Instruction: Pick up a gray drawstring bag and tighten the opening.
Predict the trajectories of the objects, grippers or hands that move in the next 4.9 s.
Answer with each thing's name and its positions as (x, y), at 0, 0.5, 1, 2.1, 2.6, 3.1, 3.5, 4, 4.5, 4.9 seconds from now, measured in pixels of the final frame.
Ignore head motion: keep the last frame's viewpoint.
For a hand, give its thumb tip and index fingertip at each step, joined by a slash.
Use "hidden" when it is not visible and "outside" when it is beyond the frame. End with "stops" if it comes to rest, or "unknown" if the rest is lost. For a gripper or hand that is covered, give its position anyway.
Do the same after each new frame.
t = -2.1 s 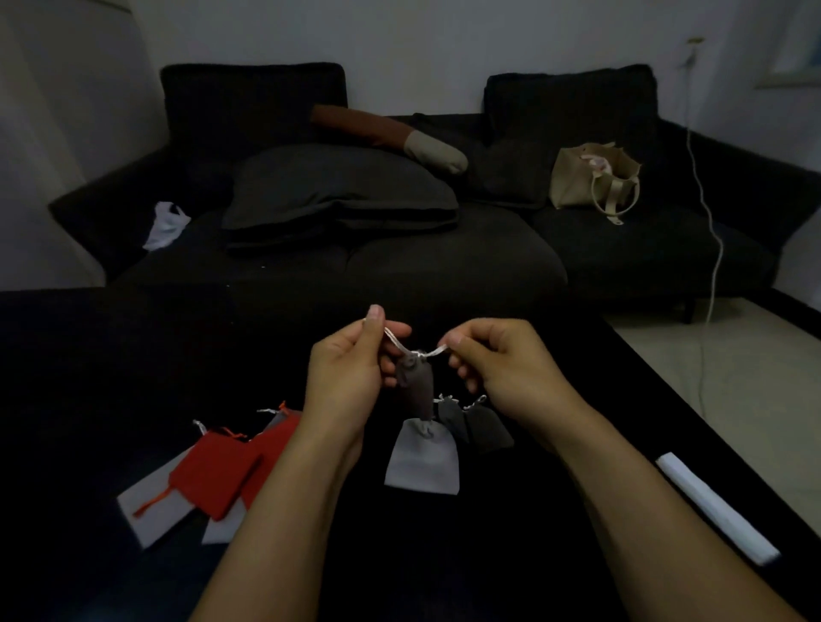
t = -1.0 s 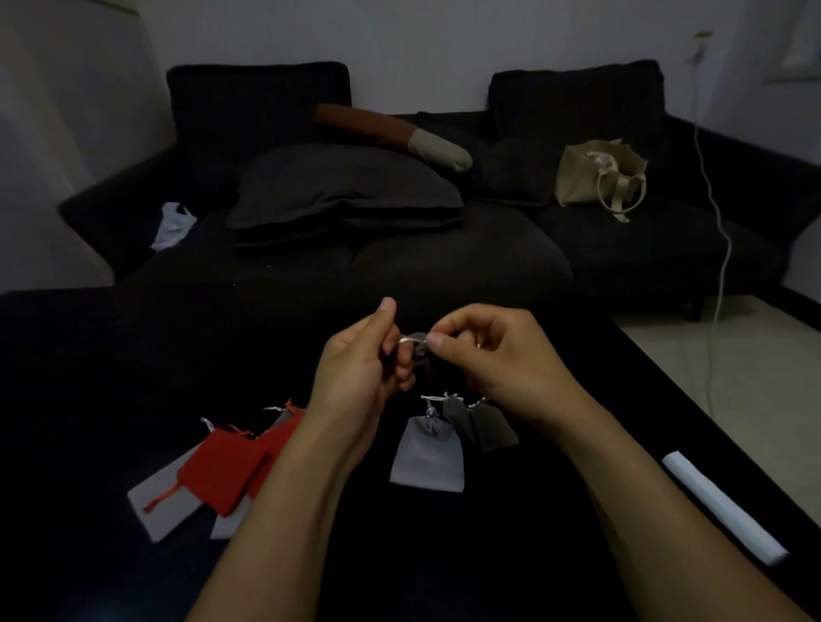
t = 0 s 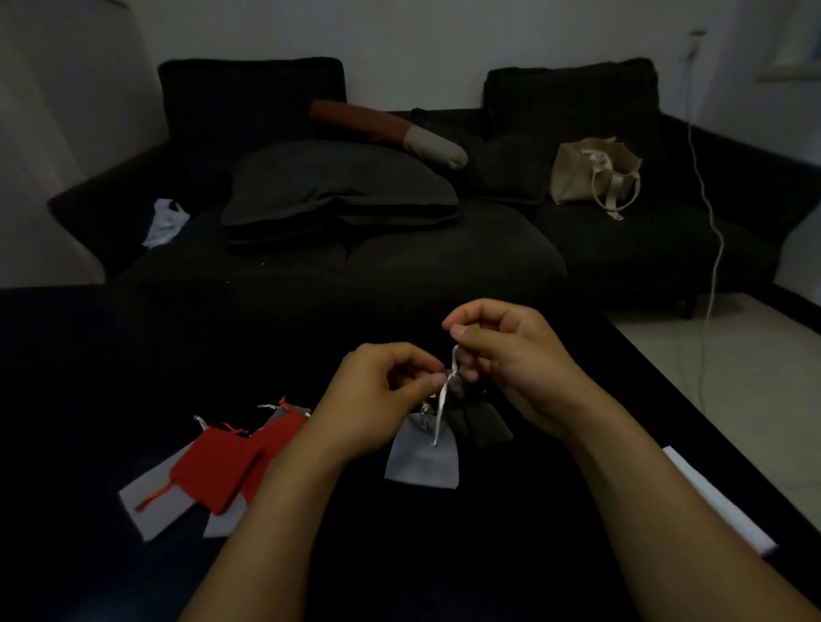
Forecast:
small dark gray drawstring bag: (454, 395) (454, 395) (441, 398) (430, 407) (428, 430) (433, 408) (432, 412) (453, 411) (444, 388) (436, 388)
left hand: (435, 375)/(447, 372) (434, 365)/(456, 369) (420, 353)/(431, 369) (435, 350)/(454, 352) (433, 376)/(450, 378) (423, 358)/(430, 330) (431, 357)/(430, 331) (441, 358)/(441, 318) (427, 334)/(439, 326) (427, 333)/(436, 325)
right hand: (451, 329)/(445, 330) (456, 331)/(443, 322) (439, 356)/(443, 375) (443, 355)/(436, 346) (441, 377)/(443, 374) (441, 349)/(436, 339) (440, 370)/(434, 366) (451, 347)/(438, 336) (447, 349)/(436, 335) (439, 339)/(434, 342)

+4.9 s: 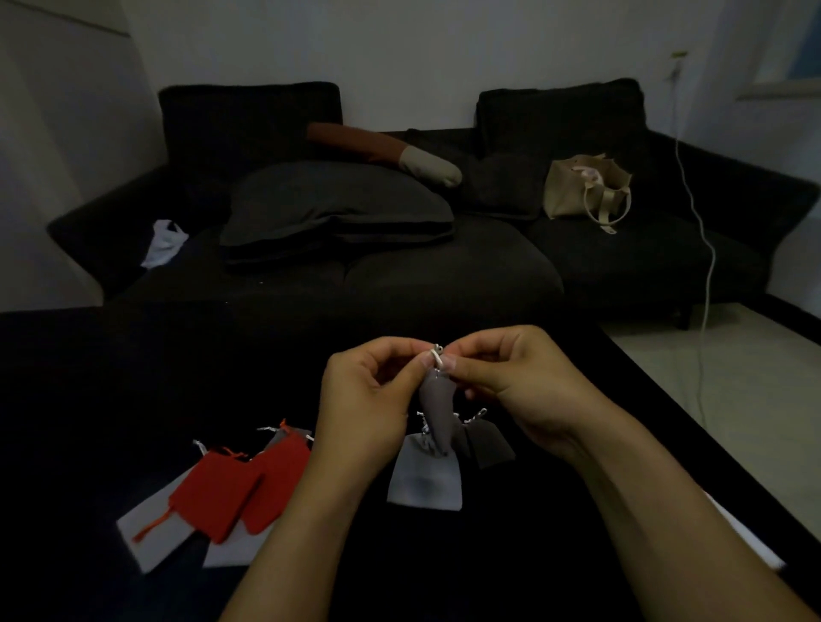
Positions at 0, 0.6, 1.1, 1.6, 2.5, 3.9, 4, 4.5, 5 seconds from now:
small dark gray drawstring bag: (437, 410) (447, 412) (445, 425) (446, 423) (453, 431) (423, 394) (421, 392) (392, 377) (390, 417)
left hand: (428, 355)/(437, 347) (429, 358)/(428, 342) (435, 372)/(432, 360) (432, 375)/(444, 363) (440, 392)/(453, 381) (403, 333)/(417, 327) (386, 339)/(402, 331) (349, 343)/(364, 331) (338, 384)/(335, 380)
right hand: (440, 361)/(434, 364) (443, 356)/(422, 376) (440, 357)/(435, 386) (440, 367)/(434, 380) (445, 385)/(436, 381) (427, 347)/(421, 349) (422, 351)/(418, 352) (411, 346)/(400, 347) (389, 403)/(395, 397)

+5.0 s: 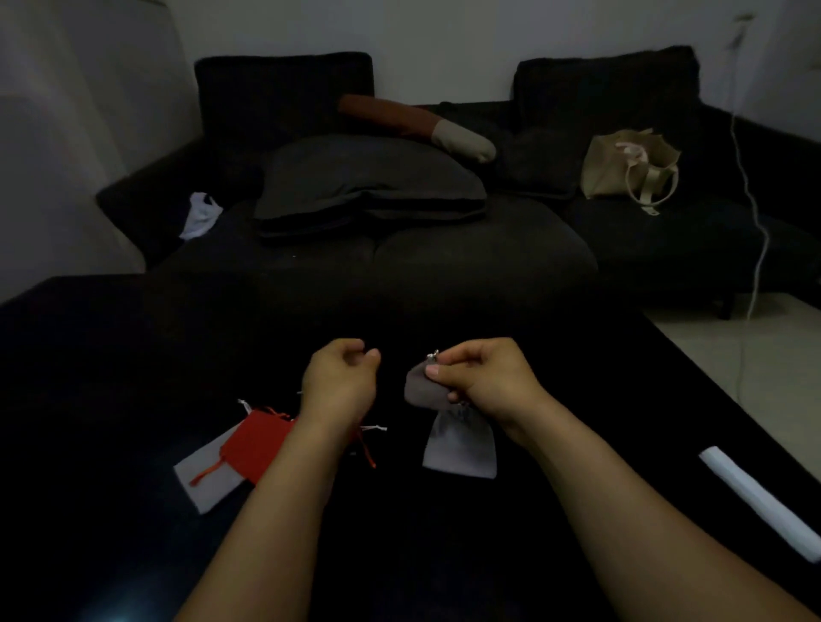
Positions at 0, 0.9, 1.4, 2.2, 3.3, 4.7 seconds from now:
small dark gray drawstring bag: (324, 402) (325, 411) (366, 340) (470, 301) (478, 323) (529, 397)
red drawstring bag: (328, 435) (323, 443) (299, 439) stops
left hand: (377, 352)/(373, 349) (326, 479)/(304, 390) (366, 327)/(359, 296) (397, 262)/(425, 263) (438, 280)/(447, 260) (489, 324)/(510, 346)
right hand: (427, 372)/(433, 367) (346, 415)/(343, 425) (398, 316)/(391, 307) (512, 248)/(522, 275) (499, 261)/(479, 251) (479, 307)/(465, 305)

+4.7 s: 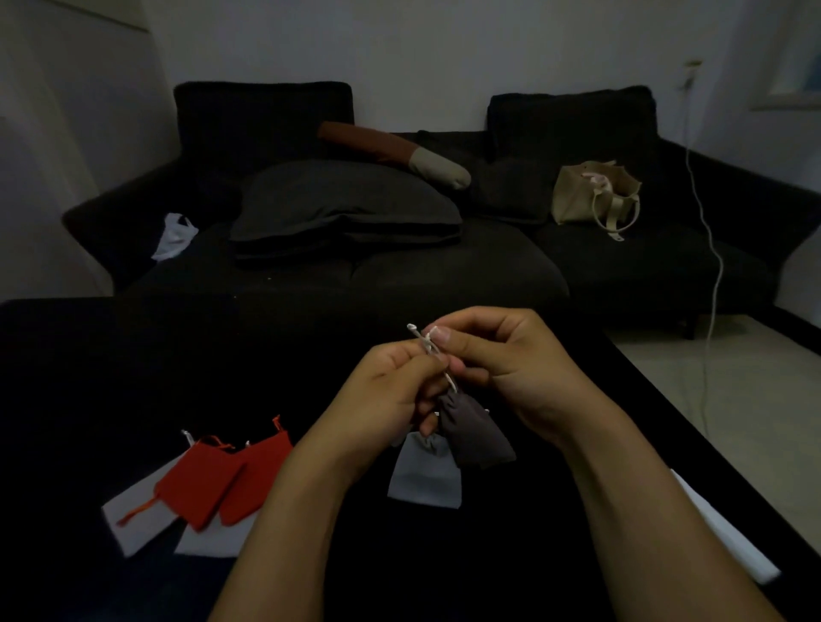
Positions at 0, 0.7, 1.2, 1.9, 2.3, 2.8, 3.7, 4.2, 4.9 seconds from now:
small dark gray drawstring bag: (473, 431) (425, 379) (438, 392) (425, 398) (412, 390) (430, 400) (465, 387) (429, 371) (426, 368)
left hand: (448, 354)/(467, 376) (420, 334)/(422, 326) (421, 358)/(417, 331) (407, 354)/(417, 344) (399, 346)/(410, 332) (413, 340)/(412, 314) (429, 316)/(460, 364) (398, 302)/(405, 352) (394, 308)/(409, 353)
right hand: (437, 337)/(425, 334) (423, 360)/(424, 356) (432, 358)/(429, 351) (420, 353)/(418, 347) (412, 368)/(413, 338) (420, 335)/(413, 325) (443, 301)/(436, 320) (465, 284)/(453, 303) (438, 330)/(432, 324)

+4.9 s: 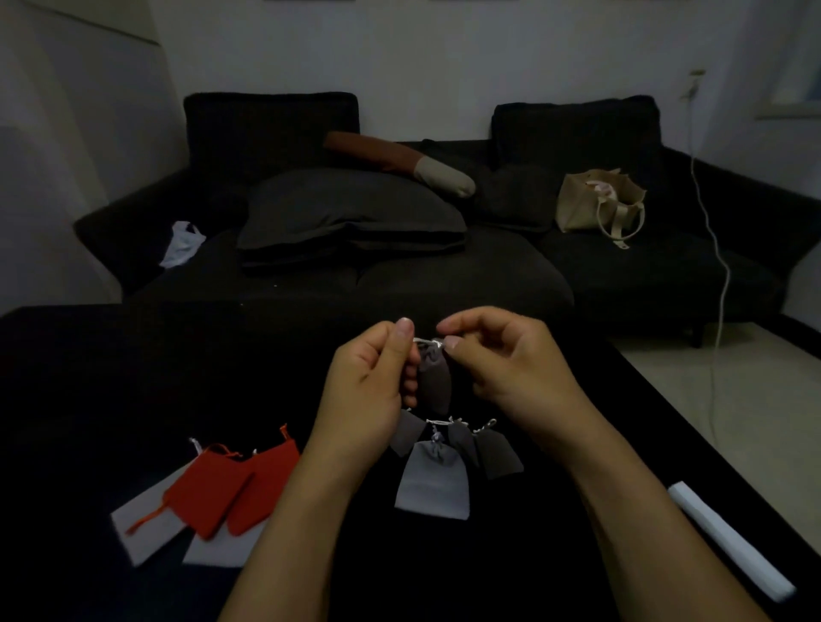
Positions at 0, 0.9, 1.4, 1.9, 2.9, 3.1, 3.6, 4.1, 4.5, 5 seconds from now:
small dark gray drawstring bag: (435, 378) (437, 390) (420, 412) (419, 450) (420, 419) (416, 423) (445, 441) (456, 433) (457, 409) (456, 413)
left hand: (403, 319)/(418, 364) (430, 354)/(440, 376) (424, 351)/(439, 359) (429, 391)/(446, 408) (415, 369)/(416, 341) (429, 375)/(417, 349) (449, 397)/(443, 357) (456, 386)/(453, 343) (441, 354)/(448, 347) (441, 357)/(449, 342)
right hand: (446, 341)/(440, 334) (442, 360)/(450, 380) (445, 353)/(436, 349) (435, 397)/(433, 399) (455, 373)/(447, 362) (446, 387)/(438, 385) (450, 379)/(436, 370) (452, 370)/(448, 365) (456, 357)/(444, 354) (455, 371)/(439, 365)

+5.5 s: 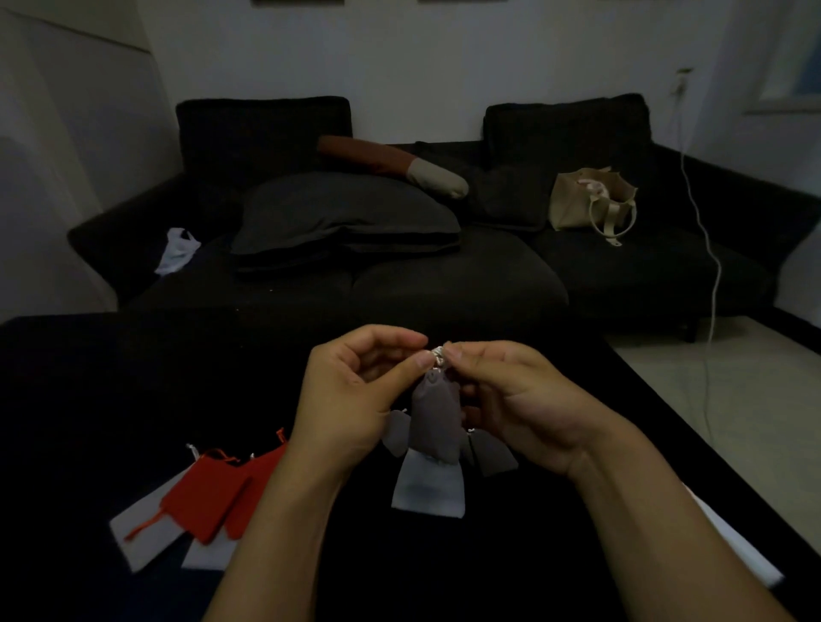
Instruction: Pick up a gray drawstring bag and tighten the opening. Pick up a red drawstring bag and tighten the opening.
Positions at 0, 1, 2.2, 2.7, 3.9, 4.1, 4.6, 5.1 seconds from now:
small dark gray drawstring bag: (435, 415) (441, 415) (408, 388) (395, 441) (379, 482) (379, 482) (379, 482) hidden
red drawstring bag: (204, 498) (204, 498) (204, 498) (204, 498) (273, 381) (332, 381) (370, 401) (336, 384)
red drawstring bag: (257, 485) (257, 485) (257, 485) hidden (280, 444) (341, 468) (434, 534) (355, 559)
left hand: (428, 361)/(424, 340) (433, 361)/(449, 350) (370, 349)/(394, 346) (346, 387)/(338, 388) (274, 381)/(292, 375) (324, 374)/(339, 368) (354, 386)/(366, 379) (324, 336)/(341, 358)
right hand: (435, 348)/(414, 371) (435, 356)/(435, 365) (417, 347)/(420, 361) (381, 418)/(393, 418) (318, 389)/(298, 374) (383, 349)/(344, 356) (414, 464)/(434, 470) (362, 515)/(365, 501)

